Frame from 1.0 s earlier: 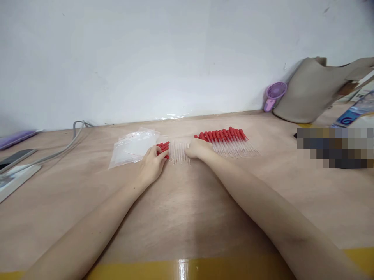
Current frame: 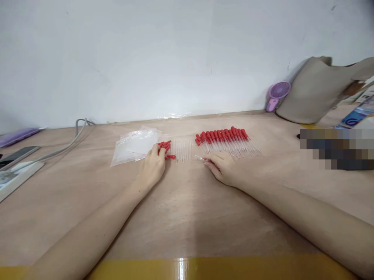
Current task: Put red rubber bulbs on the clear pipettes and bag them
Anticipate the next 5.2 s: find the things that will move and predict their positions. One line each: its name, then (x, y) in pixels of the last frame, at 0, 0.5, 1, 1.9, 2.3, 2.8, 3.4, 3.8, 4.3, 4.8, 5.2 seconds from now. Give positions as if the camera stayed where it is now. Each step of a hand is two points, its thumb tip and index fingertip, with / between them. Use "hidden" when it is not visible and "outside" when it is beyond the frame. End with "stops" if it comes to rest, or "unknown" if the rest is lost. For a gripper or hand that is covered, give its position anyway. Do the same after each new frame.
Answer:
red rubber bulb: (161, 152) (188, 165) (191, 168) (190, 167) (190, 169) (189, 168) (207, 142) (207, 131) (205, 136) hidden hidden
clear pipette: (202, 159) (203, 163) (202, 167) (202, 166) (202, 168) (200, 168) (213, 151) (211, 142) hidden hidden hidden
left hand: (164, 155)/(166, 154) (193, 168)/(194, 167) (194, 170)/(197, 170) (195, 171)/(195, 167) (195, 172)/(196, 169) (195, 171)/(196, 168) (187, 165)/(188, 160) (189, 169)/(191, 166) (190, 171)/(192, 169) (172, 157)/(173, 156) (170, 157)/(171, 153)
right hand: (207, 163)/(203, 159) (209, 165)/(205, 165) (208, 167)/(202, 169) (210, 167)/(205, 167) (207, 169)/(204, 170) (204, 168)/(202, 173) (215, 150)/(213, 150) (211, 137)/(213, 143) (207, 141)/(210, 148) (198, 146)/(202, 150) (190, 150)/(192, 150)

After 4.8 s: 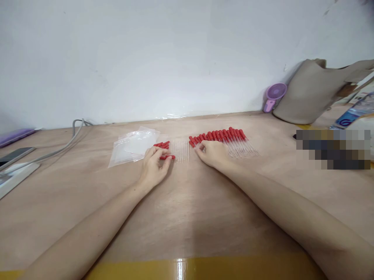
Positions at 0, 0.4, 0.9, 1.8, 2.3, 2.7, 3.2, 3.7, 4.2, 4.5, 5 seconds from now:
red rubber bulb: (170, 157) (170, 157) (168, 155) (183, 168) (186, 168) (190, 173) (188, 173) (188, 167) stops
clear pipette: (189, 152) (188, 152) (189, 150) (199, 166) (199, 168) (200, 172) (199, 172) (200, 166) (198, 168) stops
left hand: (171, 158)/(172, 157) (169, 158)/(169, 153) (170, 157)/(170, 154) (192, 172)/(182, 170) (194, 172)/(189, 166) (194, 177)/(194, 175) (196, 176)/(193, 174) (193, 171)/(193, 170) (193, 173)/(194, 170) (193, 172)/(193, 169) (191, 172)/(191, 169)
right hand: (196, 147)/(201, 150) (188, 150)/(191, 151) (190, 147)/(192, 151) (207, 171)/(204, 170) (207, 171)/(203, 172) (207, 172)/(201, 174) (206, 171)/(205, 174) (206, 167)/(205, 168) (202, 169)/(202, 172) (201, 168)/(201, 172) (202, 167)/(207, 176)

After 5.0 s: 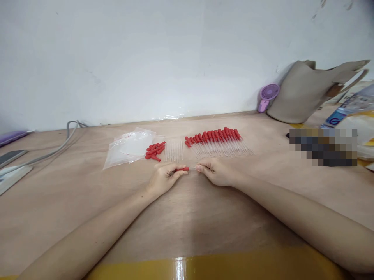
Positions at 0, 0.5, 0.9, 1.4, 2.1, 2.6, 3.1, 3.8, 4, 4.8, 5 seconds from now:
red rubber bulb: (183, 169) (183, 173) (199, 134) stops
clear pipette: (193, 169) (194, 174) (205, 144) hidden hidden hidden hidden hidden hidden hidden hidden
red rubber bulb: (156, 159) (156, 159) (156, 159) (157, 160) (156, 159) (174, 163) (181, 166) (186, 173) (185, 170) stops
clear pipette: hidden hidden hidden (182, 151) (181, 151) (203, 152) (196, 164) (196, 170) stops
left hand: (187, 172)/(187, 169) (183, 174)/(188, 169) (181, 169)/(182, 158) (166, 161)/(163, 157) (156, 161)/(161, 160) (176, 166)/(177, 161) (188, 170)/(188, 166) (190, 175)/(191, 174) stops
right hand: (197, 167)/(203, 176) (199, 174)/(206, 182) (205, 142)/(208, 149) (198, 144)/(204, 146) (179, 151)/(180, 148) (204, 155)/(199, 154) (203, 168)/(199, 167) (204, 170)/(198, 171) (204, 169)/(199, 169) (201, 170)/(201, 174) (199, 170)/(199, 174)

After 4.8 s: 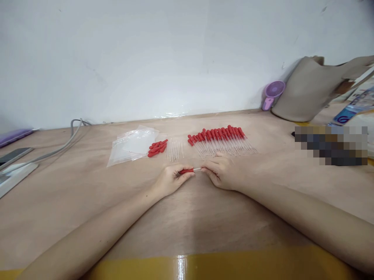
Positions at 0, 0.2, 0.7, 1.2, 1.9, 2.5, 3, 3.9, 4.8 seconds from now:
red rubber bulb: (187, 170) (186, 170) (186, 169) (206, 140) (201, 134) hidden hidden hidden hidden
clear pipette: (199, 169) (198, 169) (197, 167) (213, 148) (205, 144) hidden hidden hidden hidden
red rubber bulb: hidden hidden hidden hidden hidden hidden (152, 154) (155, 150) (186, 166)
clear pipette: hidden hidden hidden hidden hidden hidden hidden (189, 149) (203, 162)
left hand: (193, 174)/(194, 170) (193, 174)/(194, 170) (193, 172)/(194, 168) (188, 167)/(187, 161) (188, 169)/(188, 169) (186, 164)/(184, 161) (183, 163)/(181, 161) (159, 151)/(159, 149) (190, 168)/(189, 168)
right hand: (204, 169)/(204, 172) (202, 169)/(202, 172) (199, 168)/(201, 173) (211, 147)/(212, 154) (202, 140)/(204, 141) (190, 144)/(196, 147) (188, 141)/(193, 143) (188, 143)/(192, 143) (213, 163)/(207, 161)

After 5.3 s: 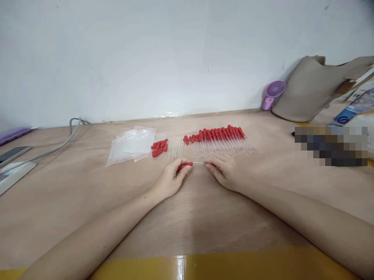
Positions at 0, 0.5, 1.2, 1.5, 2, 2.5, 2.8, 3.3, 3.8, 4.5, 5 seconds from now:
red rubber bulb: (186, 164) (189, 168) (188, 166) (189, 168) (189, 171) (188, 166) (207, 142) (200, 138) hidden hidden hidden
clear pipette: (201, 163) (201, 167) (202, 165) (202, 168) (201, 170) (199, 167) (215, 148) hidden hidden hidden hidden
red rubber bulb: hidden hidden hidden hidden hidden hidden (156, 153) (156, 153) (155, 152) (157, 151) (185, 164)
clear pipette: hidden hidden hidden hidden hidden hidden hidden (183, 148) (182, 150) (190, 150) (202, 161)
left hand: (190, 167)/(191, 166) (192, 170)/(194, 171) (192, 170)/(193, 165) (192, 172)/(194, 169) (194, 175)/(195, 171) (192, 170)/(191, 159) (188, 169)/(190, 159) (188, 169)/(189, 164) (161, 151)/(159, 151) (160, 151)/(162, 147) (187, 167)/(190, 165)
right hand: (209, 166)/(202, 164) (209, 168)/(201, 168) (210, 166)/(207, 166) (209, 168)/(208, 171) (206, 171)/(205, 174) (203, 166)/(205, 169) (203, 145)/(207, 152) (198, 141)/(202, 142) (183, 149)/(185, 149) (192, 152)/(194, 150) (210, 163)/(204, 162)

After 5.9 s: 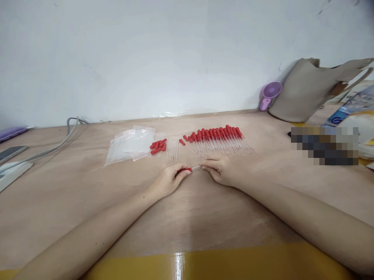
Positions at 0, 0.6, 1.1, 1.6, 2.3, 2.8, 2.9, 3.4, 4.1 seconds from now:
red rubber bulb: (186, 170) (188, 171) (184, 169) (183, 170) (204, 133) (199, 135) hidden hidden hidden
clear pipette: (198, 167) (198, 169) (196, 168) (195, 169) (211, 142) hidden hidden hidden hidden
clear pipette: hidden hidden hidden hidden hidden (177, 147) (177, 147) (177, 150) (196, 154)
left hand: (189, 172)/(192, 172) (190, 173)/(191, 170) (190, 172)/(190, 168) (190, 173)/(192, 169) (187, 167)/(187, 163) (186, 167)/(186, 165) (182, 163)/(182, 160) (161, 151)/(161, 149) (160, 149)/(162, 143)
right hand: (205, 167)/(199, 168) (205, 169)/(202, 170) (203, 168)/(201, 170) (199, 169)/(202, 173) (210, 142)/(211, 148) (199, 141)/(202, 144) (197, 141)/(200, 145) (178, 149)/(181, 148) (201, 156)/(201, 157)

